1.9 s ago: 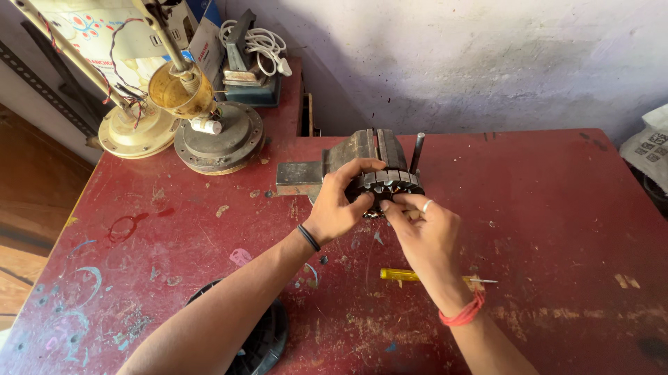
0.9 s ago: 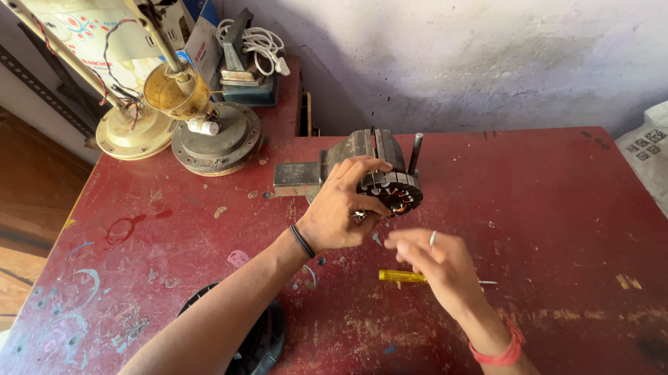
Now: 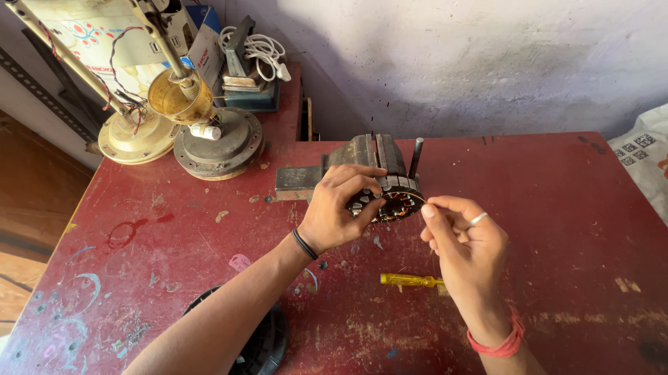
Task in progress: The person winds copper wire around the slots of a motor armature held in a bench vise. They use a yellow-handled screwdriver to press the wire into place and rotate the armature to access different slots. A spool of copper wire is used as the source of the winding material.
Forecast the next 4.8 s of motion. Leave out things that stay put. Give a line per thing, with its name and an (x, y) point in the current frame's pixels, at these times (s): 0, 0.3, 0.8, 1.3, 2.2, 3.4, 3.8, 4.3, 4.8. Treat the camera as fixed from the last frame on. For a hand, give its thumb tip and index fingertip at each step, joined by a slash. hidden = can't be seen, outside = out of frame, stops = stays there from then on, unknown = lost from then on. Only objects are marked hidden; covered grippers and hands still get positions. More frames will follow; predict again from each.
thin copper wire strand: (415, 196) (401, 185) (384, 180) (400, 203) (393, 231) (393, 240) (393, 240) (393, 240) (391, 261)
left hand: (381, 203)/(375, 192) (375, 196)/(375, 186) (375, 197)/(384, 172) (370, 196)/(385, 173) (372, 205)/(381, 182) (385, 203)/(380, 183) (382, 207)/(379, 184) (381, 203)/(381, 187) (382, 203)/(381, 190)
right hand: (428, 211)/(429, 204) (418, 201)/(416, 190) (402, 187)/(398, 173) (402, 208)/(402, 202) (396, 246)/(394, 245) (406, 235)/(412, 222) (391, 201)/(402, 175) (396, 205)/(407, 179) (396, 229)/(392, 223)

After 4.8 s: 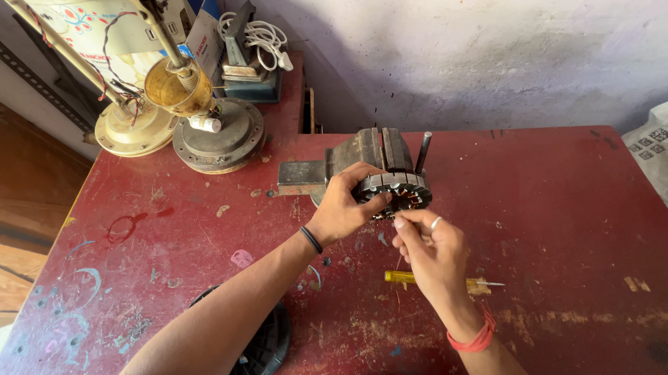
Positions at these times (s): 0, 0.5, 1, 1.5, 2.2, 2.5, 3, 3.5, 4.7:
yellow-handled screwdriver: (406, 277) (406, 277) (434, 290) (558, 257) (515, 235) (544, 229) (458, 264) (437, 271) (437, 271)
thin copper wire strand: (398, 260) (380, 268) (387, 259) (387, 259) (387, 259) (387, 259) (387, 259) (397, 256) (391, 265)
left hand: (387, 199)/(387, 185) (391, 198)/(386, 183) (382, 198)/(387, 168) (378, 195)/(386, 170) (380, 195)/(388, 175) (384, 198)/(388, 175) (393, 198)/(390, 171) (390, 200)/(390, 170) (382, 210)/(390, 196)
right hand: (402, 225)/(397, 220) (376, 308)/(373, 306) (450, 297)/(447, 291) (479, 234)/(485, 217) (458, 215)/(461, 198) (495, 213)/(500, 200) (451, 276)/(456, 270) (413, 219)/(408, 219) (395, 286)/(392, 287)

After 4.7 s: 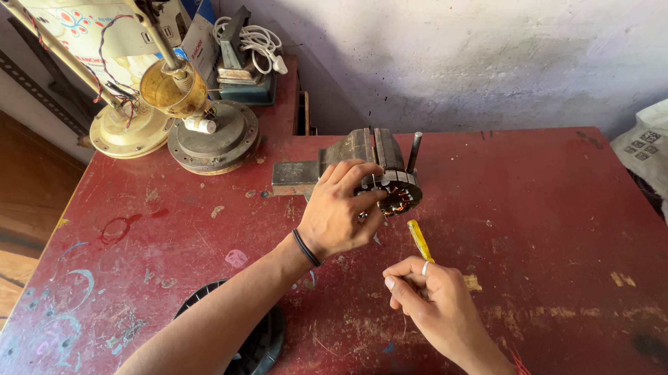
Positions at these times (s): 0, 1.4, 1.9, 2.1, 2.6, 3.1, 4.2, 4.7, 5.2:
thin copper wire strand: (382, 255) (392, 179) (389, 178) (389, 180) (393, 177) (389, 204) (388, 242) (390, 246) (385, 257)
left hand: (375, 207)/(383, 194) (378, 194)/(371, 178) (376, 196)/(379, 166) (373, 198)/(379, 169) (372, 196)/(381, 173) (371, 197)/(381, 175) (387, 198)/(379, 178) (379, 202)/(381, 177) (382, 221)/(386, 209)
right hand: (389, 280)/(386, 281) (412, 190)/(417, 181) (404, 189)/(409, 184) (401, 192)/(404, 189) (406, 185)/(407, 180) (397, 206)/(397, 196) (396, 269)/(391, 265) (398, 276)/(393, 274) (392, 305)/(388, 303)

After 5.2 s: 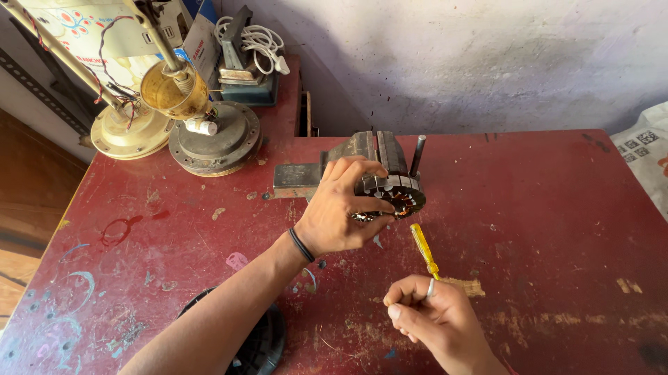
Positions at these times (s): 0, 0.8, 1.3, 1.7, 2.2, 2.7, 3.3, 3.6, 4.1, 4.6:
slotted motor armature: (395, 196) (390, 198) (389, 196) (391, 197) (392, 198) (388, 198) stops
thin copper wire strand: (387, 266) (407, 176) (401, 177) (396, 208) (396, 227) (381, 284) (372, 301) (362, 353) (358, 318) (355, 288)
left hand: (384, 226)/(389, 214) (378, 197)/(389, 177) (372, 204)/(380, 171) (376, 200)/(388, 178) (368, 199)/(376, 179) (386, 207)/(386, 168) (383, 202)/(379, 171) (363, 201)/(375, 169) (376, 198)/(373, 167) (372, 192)/(374, 166)
right hand: (394, 312)/(390, 310) (419, 203)/(428, 201) (415, 203)/(408, 193) (405, 220)/(401, 209) (403, 252)/(397, 243) (375, 336)/(367, 332) outside (414, 311)/(411, 301) (384, 273)/(375, 276) (387, 274)/(393, 257)

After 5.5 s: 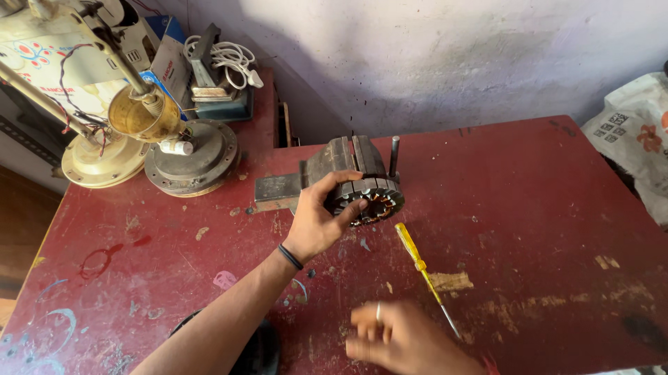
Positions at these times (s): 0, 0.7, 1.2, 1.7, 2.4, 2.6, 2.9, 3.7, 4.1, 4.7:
yellow-handled screwdriver: (422, 268) (422, 268) (422, 268) (417, 270) (461, 195) (446, 193) (435, 204) (457, 237) stops
black spool of copper wire: (253, 351) (253, 351) (253, 351) (253, 351) (253, 351) (253, 351) (253, 351) (253, 351) (253, 351) (233, 321)
left hand: (366, 205)/(361, 177) (367, 208)/(362, 179) (366, 205)/(360, 176) (359, 205)/(357, 172) (358, 206)/(357, 175) (360, 206)/(358, 173) (362, 205)/(361, 175) (317, 222)/(315, 189) (248, 343)/(219, 286) (250, 313)/(254, 269)
right hand: (359, 345)/(355, 326) (360, 299)/(362, 302) (418, 284)/(423, 258) (426, 299)/(428, 297) (402, 203)/(404, 191) (396, 201)/(399, 192) (392, 205)/(398, 197) (457, 260)/(463, 252) (454, 265)/(459, 254) (456, 259)/(466, 248)

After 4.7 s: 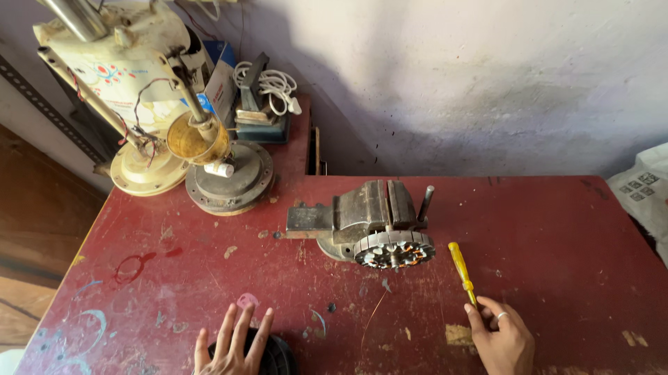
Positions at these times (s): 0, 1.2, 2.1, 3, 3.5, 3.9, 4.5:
black spool of copper wire: (248, 356) (484, 318) outside outside stops
thin copper wire strand: (371, 316) hidden hidden (423, 279) (429, 285) (437, 292) (401, 271)
left hand: (262, 345)/(271, 301) (383, 362)/(303, 251) (172, 347)/(134, 293) (298, 372)/(265, 284) (402, 262)/(412, 229) (380, 272)/(410, 239) (373, 276)/(405, 254)
right hand: (470, 311)/(481, 302) (470, 319)/(434, 317) (648, 298)/(640, 312) (517, 361)/(517, 366) (482, 371)/(481, 368) (538, 319)/(538, 321) (409, 281)/(414, 270)

